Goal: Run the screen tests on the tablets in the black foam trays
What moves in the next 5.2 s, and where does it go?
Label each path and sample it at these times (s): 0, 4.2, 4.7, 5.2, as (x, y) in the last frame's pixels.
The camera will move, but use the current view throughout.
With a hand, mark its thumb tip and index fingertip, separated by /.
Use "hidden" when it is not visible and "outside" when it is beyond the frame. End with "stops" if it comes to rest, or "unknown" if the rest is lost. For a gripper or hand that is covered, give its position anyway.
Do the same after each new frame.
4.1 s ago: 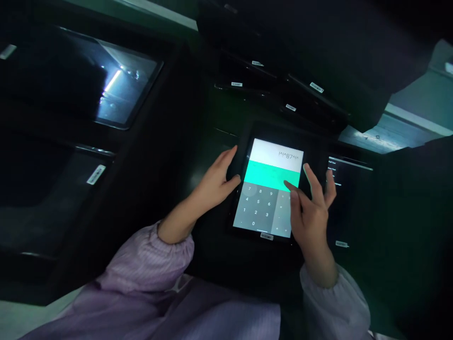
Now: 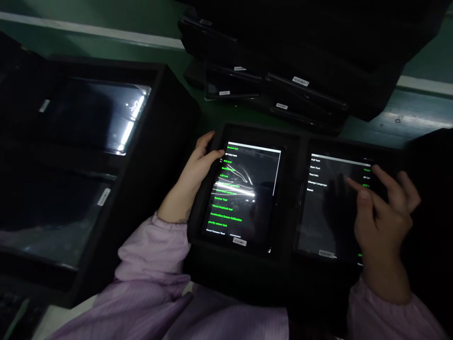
black foam tray with two tablets: (74, 165) outside hidden hidden

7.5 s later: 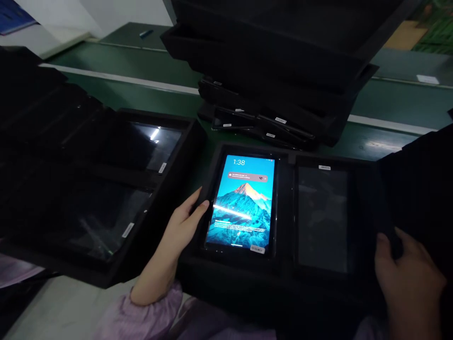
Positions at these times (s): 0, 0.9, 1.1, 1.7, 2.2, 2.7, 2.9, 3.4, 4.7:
left hand: (212, 196)/(210, 185) (240, 181)/(215, 151) (233, 166)/(216, 146) (232, 224)/(211, 178) (239, 216)/(213, 178) (229, 214)/(206, 177) (227, 224)/(206, 182) (220, 224)/(203, 182) (200, 173)/(209, 170)
right hand: (379, 234)/(382, 224) (370, 232)/(367, 213) (374, 234)/(363, 219) (346, 275)/(335, 270) (363, 261)/(349, 244) (327, 268)/(313, 261) (320, 266)/(308, 259) (333, 264)/(318, 253) (356, 209)/(346, 207)

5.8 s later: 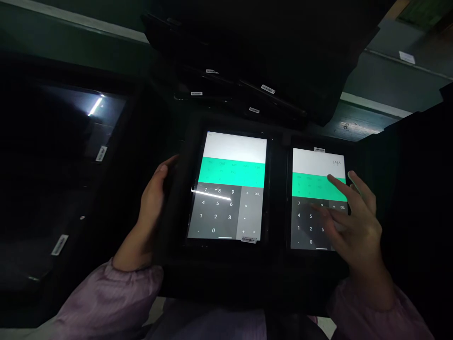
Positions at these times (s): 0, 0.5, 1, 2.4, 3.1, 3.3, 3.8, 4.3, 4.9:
left hand: (165, 163)/(179, 157) (168, 163)/(180, 157) (166, 161)/(180, 157) (202, 185)/(195, 159) (204, 189)/(190, 159) (200, 187)/(189, 159) (198, 180)/(185, 157) unknown
right hand: (319, 208)/(306, 208) (350, 193)/(341, 189) (346, 192)/(335, 188) (251, 194)/(241, 188) (260, 185)/(255, 182) (255, 187)/(248, 181) (281, 185)/(271, 177) (326, 185)/(319, 174) (358, 184)/(339, 177)

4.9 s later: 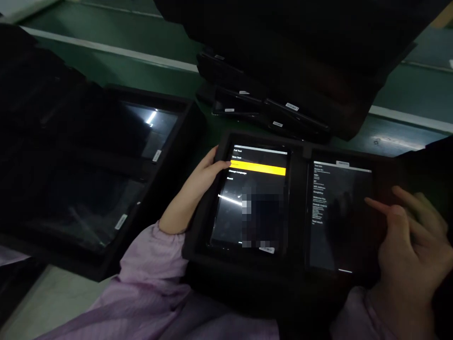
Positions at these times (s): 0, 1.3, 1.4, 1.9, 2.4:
right hand: (387, 203)/(365, 194) (353, 184)/(336, 175) (351, 185)/(335, 176) (380, 207)/(359, 190) (354, 207)/(336, 196)

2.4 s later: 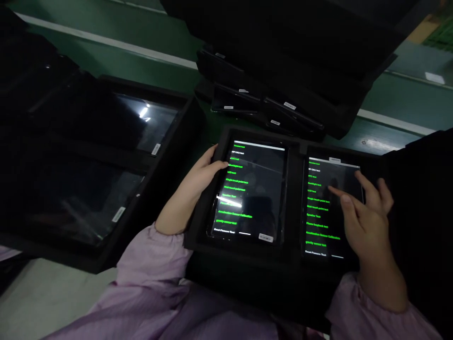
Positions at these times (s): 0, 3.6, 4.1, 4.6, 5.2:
black foam tray with two tablets: (96, 161) (289, 205) (288, 206) (284, 200) (284, 200)
left hand: (231, 162)/(228, 146) (210, 152)/(215, 145) (208, 153)/(215, 143) (291, 158)/(296, 123) (285, 149)/(292, 130)

